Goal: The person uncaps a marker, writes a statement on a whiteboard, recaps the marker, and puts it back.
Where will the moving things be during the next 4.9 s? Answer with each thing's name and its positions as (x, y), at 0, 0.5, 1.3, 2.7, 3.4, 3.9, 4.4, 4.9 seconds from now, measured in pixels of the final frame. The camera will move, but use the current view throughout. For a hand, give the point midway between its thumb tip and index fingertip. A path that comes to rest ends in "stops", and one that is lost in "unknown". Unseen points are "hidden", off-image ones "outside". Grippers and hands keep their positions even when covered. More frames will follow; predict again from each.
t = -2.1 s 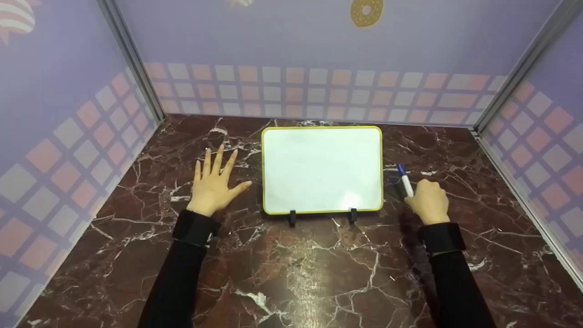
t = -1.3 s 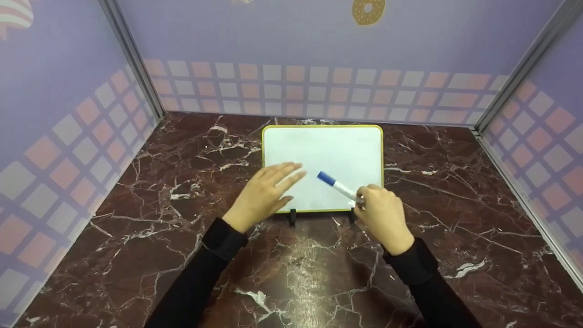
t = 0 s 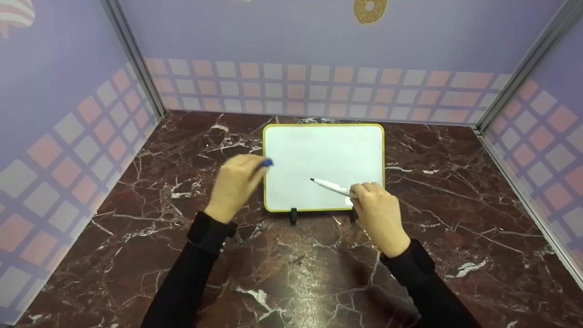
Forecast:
white marker with blue end: (342, 190) (343, 189) (343, 192) (324, 204) (329, 191) (326, 175) (300, 173) (298, 172)
blue marker cap: (267, 163) (224, 172) hidden (228, 200) (228, 200) hidden hidden hidden
left hand: (266, 161) (220, 169) (220, 188) (312, 203) (312, 193) (266, 157) (264, 173) (263, 174)
right hand: (348, 192) (352, 192) (351, 194) (327, 201) (316, 184) (313, 166) (284, 163) (282, 162)

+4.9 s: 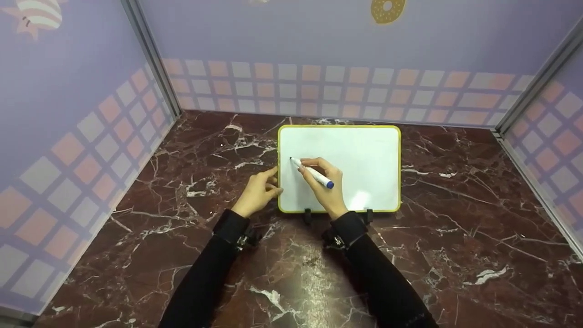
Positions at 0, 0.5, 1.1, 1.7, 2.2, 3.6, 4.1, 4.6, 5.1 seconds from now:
white marker with blue end: (312, 173) (314, 179) (317, 176) (320, 172) (321, 178) (330, 176) (335, 168) (335, 170) (342, 172)
right hand: (297, 163) (300, 174) (303, 168) (305, 162) (308, 173) (316, 170) (320, 159) (320, 162) (327, 165)

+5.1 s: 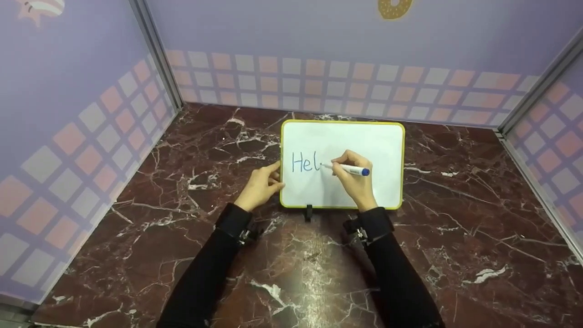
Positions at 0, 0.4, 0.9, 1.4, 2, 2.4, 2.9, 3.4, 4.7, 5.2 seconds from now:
white marker with blue end: (345, 169) (346, 163) (349, 169) (356, 167) (361, 167) (357, 166) (379, 164) (375, 166) (381, 165) (387, 165)
right hand: (331, 161) (331, 153) (334, 163) (343, 159) (347, 160) (342, 159) (364, 156) (359, 157) (368, 159) (377, 157)

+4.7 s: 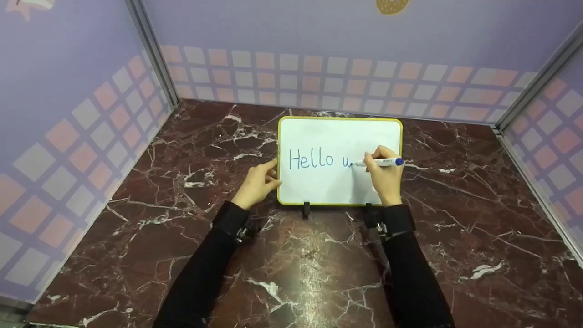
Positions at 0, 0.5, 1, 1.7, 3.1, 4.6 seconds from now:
white marker with blue end: (378, 162) (385, 162) (385, 164) (393, 161) (402, 161) (409, 162)
right hand: (366, 156) (375, 154) (377, 157) (383, 154) (391, 150) (400, 155)

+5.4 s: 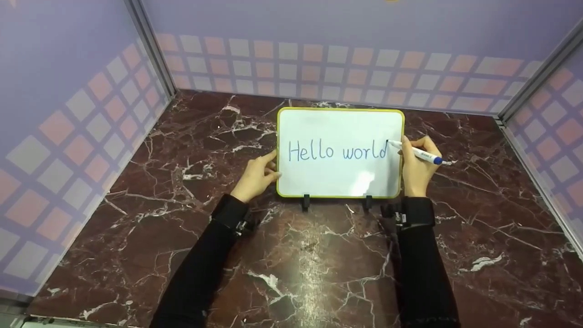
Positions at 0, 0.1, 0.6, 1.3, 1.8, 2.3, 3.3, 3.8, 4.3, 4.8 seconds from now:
white marker with blue end: (415, 151) (416, 152) (418, 155) (423, 154) (428, 157) (424, 157) (447, 148) (443, 148) (383, 150) (350, 159)
blue marker cap: hidden hidden hidden hidden hidden hidden (241, 179) (244, 161) (293, 159) (306, 167)
right hand: (402, 140) (403, 141) (409, 150) (412, 144) (420, 151) (417, 151) (436, 137) (431, 136) (372, 141) (336, 152)

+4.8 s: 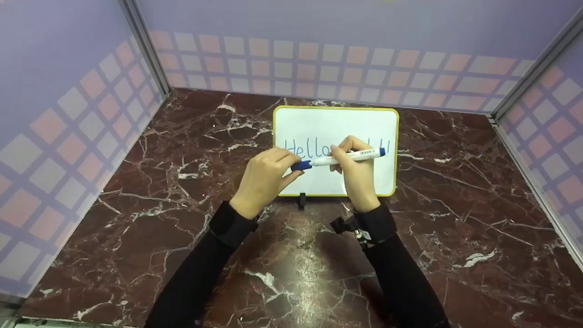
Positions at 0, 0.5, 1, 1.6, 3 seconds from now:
white marker with blue end: (346, 158) (343, 159) (340, 159) (322, 148) (436, 148)
blue marker cap: (302, 166) (308, 164) (307, 162) (296, 152) (426, 126)
left hand: (297, 164) (303, 160) (302, 158) (289, 149) unknown
right hand: (331, 150) (325, 152) (323, 149) (317, 144) (431, 142)

